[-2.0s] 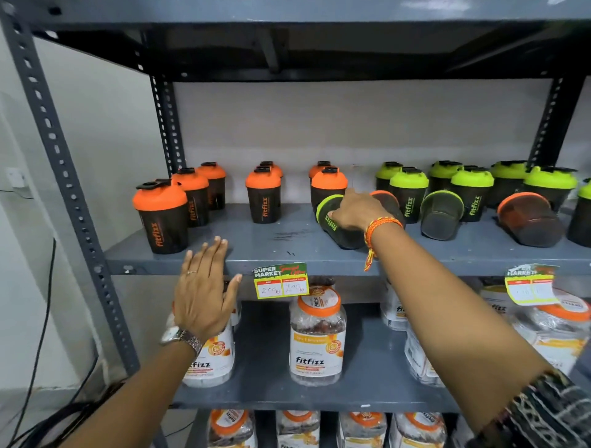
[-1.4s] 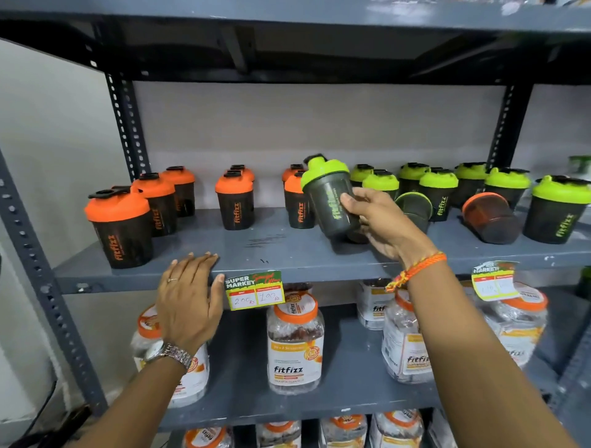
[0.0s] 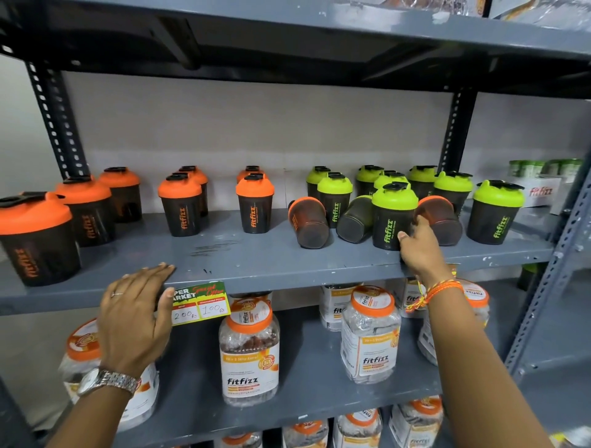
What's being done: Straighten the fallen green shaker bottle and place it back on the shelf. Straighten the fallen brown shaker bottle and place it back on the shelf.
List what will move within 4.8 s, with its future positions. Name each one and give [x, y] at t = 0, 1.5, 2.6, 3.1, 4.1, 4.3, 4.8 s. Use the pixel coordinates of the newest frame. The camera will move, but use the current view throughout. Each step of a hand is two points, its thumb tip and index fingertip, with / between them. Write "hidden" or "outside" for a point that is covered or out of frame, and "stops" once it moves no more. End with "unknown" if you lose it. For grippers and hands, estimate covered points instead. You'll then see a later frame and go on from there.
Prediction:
orange-lidded brown shaker bottle: [309, 222] [279, 208] [168, 224] [153, 228] stops
left hand: [169, 288]/[167, 271] [166, 296]/[165, 273] [133, 302]/[127, 280] [262, 289]/[251, 269] [274, 286]/[263, 264] stops
right hand: [399, 237]/[406, 223] [282, 224]/[276, 224] [178, 260]/[178, 223] [297, 226]/[302, 211] [320, 220]/[330, 205] [314, 225]/[333, 216] [333, 244]/[361, 208]

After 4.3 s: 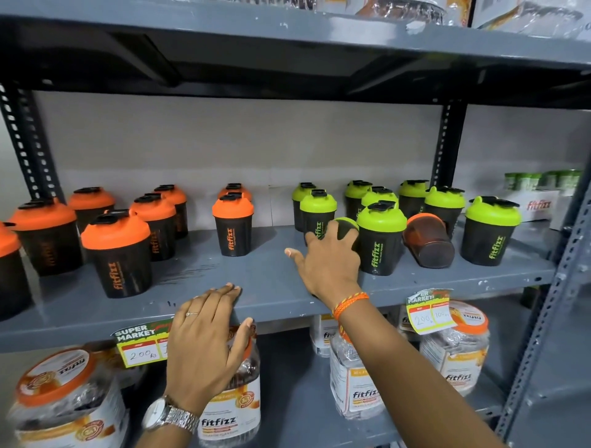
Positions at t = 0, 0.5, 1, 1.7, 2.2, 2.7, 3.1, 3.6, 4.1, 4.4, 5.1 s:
green-lidded black shaker bottle: [345, 232] [328, 245] [321, 257] [504, 231] [475, 237] [466, 234] [474, 239] stops
left hand: [246, 321]/[235, 294] [247, 319]/[234, 295] [246, 318]/[233, 295] [289, 321]/[283, 291] [293, 319]/[282, 291] [294, 317]/[280, 291] [291, 318]/[282, 290] stops
right hand: [293, 249]/[315, 237] [312, 270]/[342, 230] [334, 253]/[335, 268] [471, 263]/[494, 236] [451, 260]/[488, 243] [443, 257]/[475, 240] [429, 268]/[451, 243] [420, 259]/[405, 226] [428, 260]/[416, 233] [408, 262]/[414, 236] [416, 264]/[456, 258]

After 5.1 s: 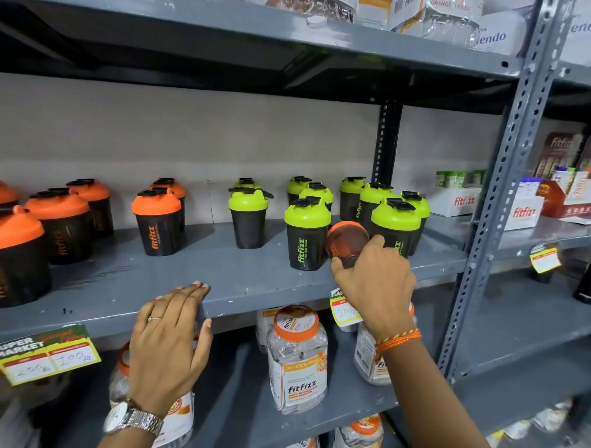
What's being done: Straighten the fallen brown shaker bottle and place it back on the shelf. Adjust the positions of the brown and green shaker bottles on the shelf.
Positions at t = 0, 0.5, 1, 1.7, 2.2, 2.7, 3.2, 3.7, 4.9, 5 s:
orange-lidded brown shaker bottle: [18, 257] [18, 257] [18, 257] [18, 257] [18, 257] [18, 257] [18, 257] [37, 252] [10, 259] [10, 259]
orange-lidded brown shaker bottle: [348, 244] [352, 249] [357, 251] [298, 257] [200, 232] [153, 245] [148, 246] [144, 246] [140, 249] [140, 249]
left hand: [205, 323]/[201, 292] [204, 326]/[201, 293] [204, 325]/[201, 293] [192, 331]/[187, 295] [143, 345]/[136, 306] [141, 350]/[136, 304] outside [26, 303]/[19, 261] [113, 299]/[95, 280] [206, 288]/[198, 261]
right hand: [334, 259]/[372, 252] [342, 260]/[396, 240] [346, 256]/[376, 251] [330, 277]/[316, 272] [180, 274]/[190, 244] [145, 288]/[156, 254] [151, 293]/[159, 250] [146, 289]/[161, 246] [234, 284]/[254, 254] [268, 274]/[298, 253]

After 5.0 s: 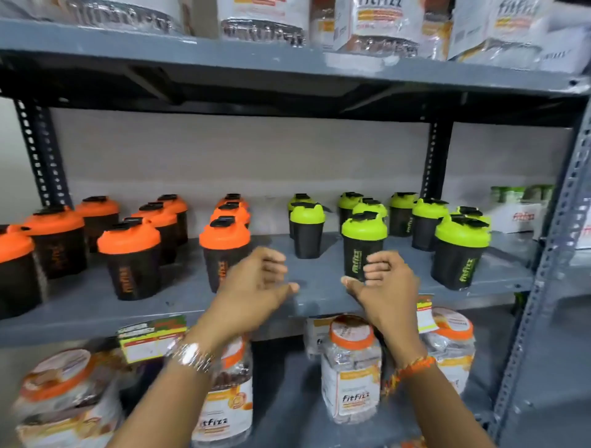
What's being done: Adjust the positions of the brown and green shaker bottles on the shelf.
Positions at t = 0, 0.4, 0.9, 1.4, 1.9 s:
green-lidded black shaker bottle: [364, 244] [368, 246] [364, 249] [352, 250] [343, 252]
left hand: [291, 289]/[283, 266] [310, 255]/[288, 240] [333, 255]/[317, 238] [326, 254]/[302, 237] [316, 248]/[300, 237]
right hand: [339, 280]/[368, 263] [353, 275]/[372, 245] [371, 279]/[364, 252] [357, 278]/[354, 250] [354, 276]/[344, 257]

